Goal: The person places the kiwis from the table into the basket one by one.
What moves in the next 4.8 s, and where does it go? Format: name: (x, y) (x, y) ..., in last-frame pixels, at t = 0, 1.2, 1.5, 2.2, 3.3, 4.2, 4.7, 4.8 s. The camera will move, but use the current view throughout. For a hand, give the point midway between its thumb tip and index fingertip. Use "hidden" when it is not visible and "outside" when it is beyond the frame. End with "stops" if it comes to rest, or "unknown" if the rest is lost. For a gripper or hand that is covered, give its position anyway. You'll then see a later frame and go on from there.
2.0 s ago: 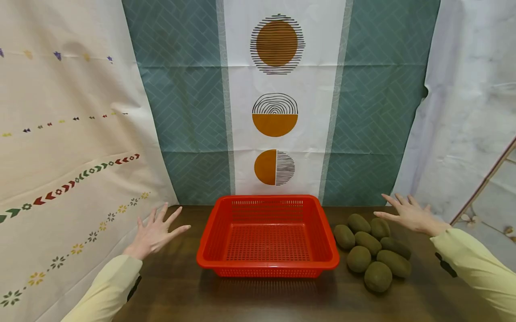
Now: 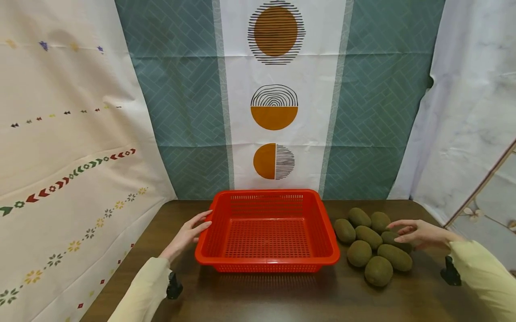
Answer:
brown kiwi: (395, 241) (397, 237) (397, 228) (366, 208) (288, 210) (247, 234) (239, 243) (238, 244)
right hand: (393, 234) (394, 232) (394, 222) (364, 203) (282, 206) (239, 231) (230, 239) (229, 240)

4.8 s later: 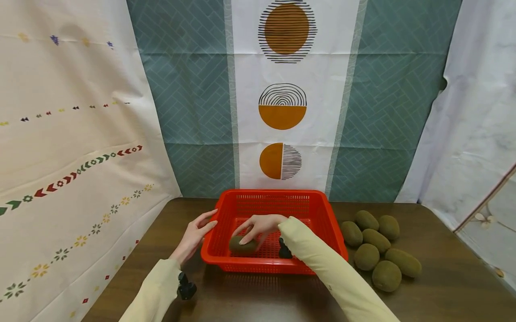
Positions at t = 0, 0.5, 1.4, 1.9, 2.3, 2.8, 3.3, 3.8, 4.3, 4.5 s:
brown kiwi: (244, 244) (240, 249) (238, 254) stops
right hand: (235, 240) (231, 244) (234, 247) (242, 233) (259, 218) (286, 209) (330, 209) (378, 226) (400, 242) (400, 245)

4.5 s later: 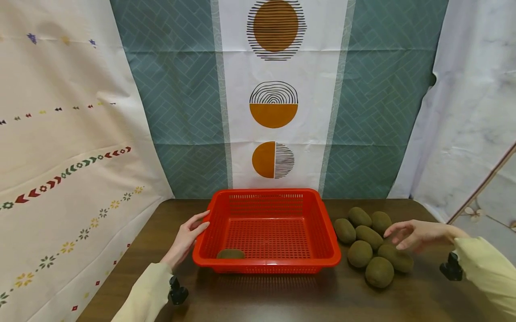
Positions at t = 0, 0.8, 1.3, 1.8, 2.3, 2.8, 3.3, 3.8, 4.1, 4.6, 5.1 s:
brown kiwi: (396, 258) (396, 258) (397, 260) (394, 247) (372, 226) (339, 212) (302, 207) (267, 217) (251, 223) (240, 234) (236, 238)
right hand: (392, 242) (390, 251) (390, 250) (389, 238) (367, 217) (334, 205) (296, 201) (261, 213) (244, 220) (232, 230) (227, 235)

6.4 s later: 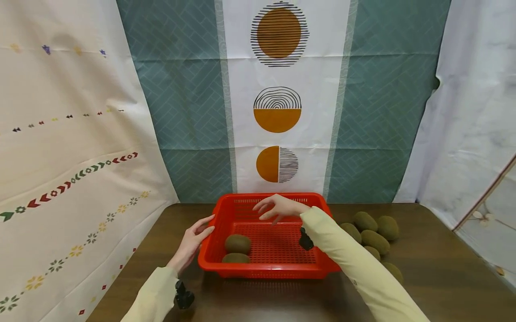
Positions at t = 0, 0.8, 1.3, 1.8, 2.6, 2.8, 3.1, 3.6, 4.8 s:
brown kiwi: (387, 228) (387, 228) (387, 228) (387, 228) (387, 228) (387, 228) (387, 228) (387, 227) (387, 216)
right hand: (255, 215) (292, 196) (320, 194) (347, 199) (387, 210) (390, 214) (390, 219) (385, 221) (385, 209)

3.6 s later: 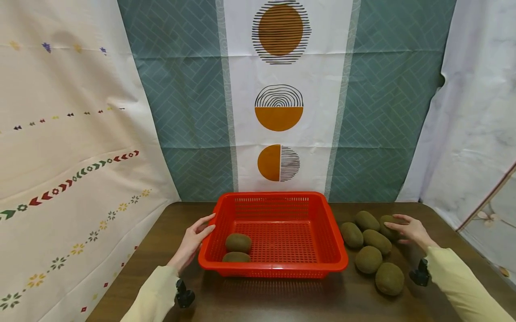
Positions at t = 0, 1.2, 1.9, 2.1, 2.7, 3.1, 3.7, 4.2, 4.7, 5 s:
brown kiwi: (389, 227) (390, 216) (363, 206) (352, 203) (308, 200) (282, 209) (265, 216) (254, 224) (246, 227) (243, 228)
right hand: (388, 221) (388, 209) (364, 200) (353, 197) (305, 195) (280, 204) (261, 212) (249, 220) (241, 224) (238, 226)

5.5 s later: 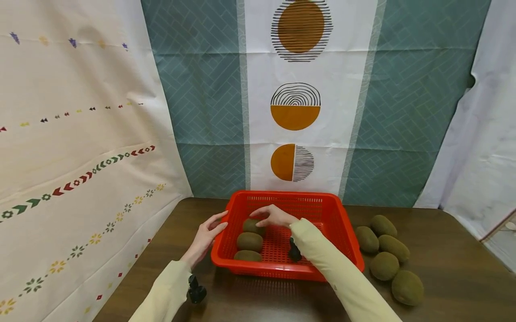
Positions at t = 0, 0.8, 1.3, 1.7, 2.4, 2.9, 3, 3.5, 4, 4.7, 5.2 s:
brown kiwi: (394, 248) (394, 248) (394, 248) (394, 248) (394, 248) (394, 248) (394, 248) (394, 247) (395, 249) (399, 242) (388, 229)
right hand: (251, 221) (273, 200) (305, 186) (348, 187) (391, 219) (402, 237) (402, 239) (398, 245) (397, 247) (404, 238) (395, 226)

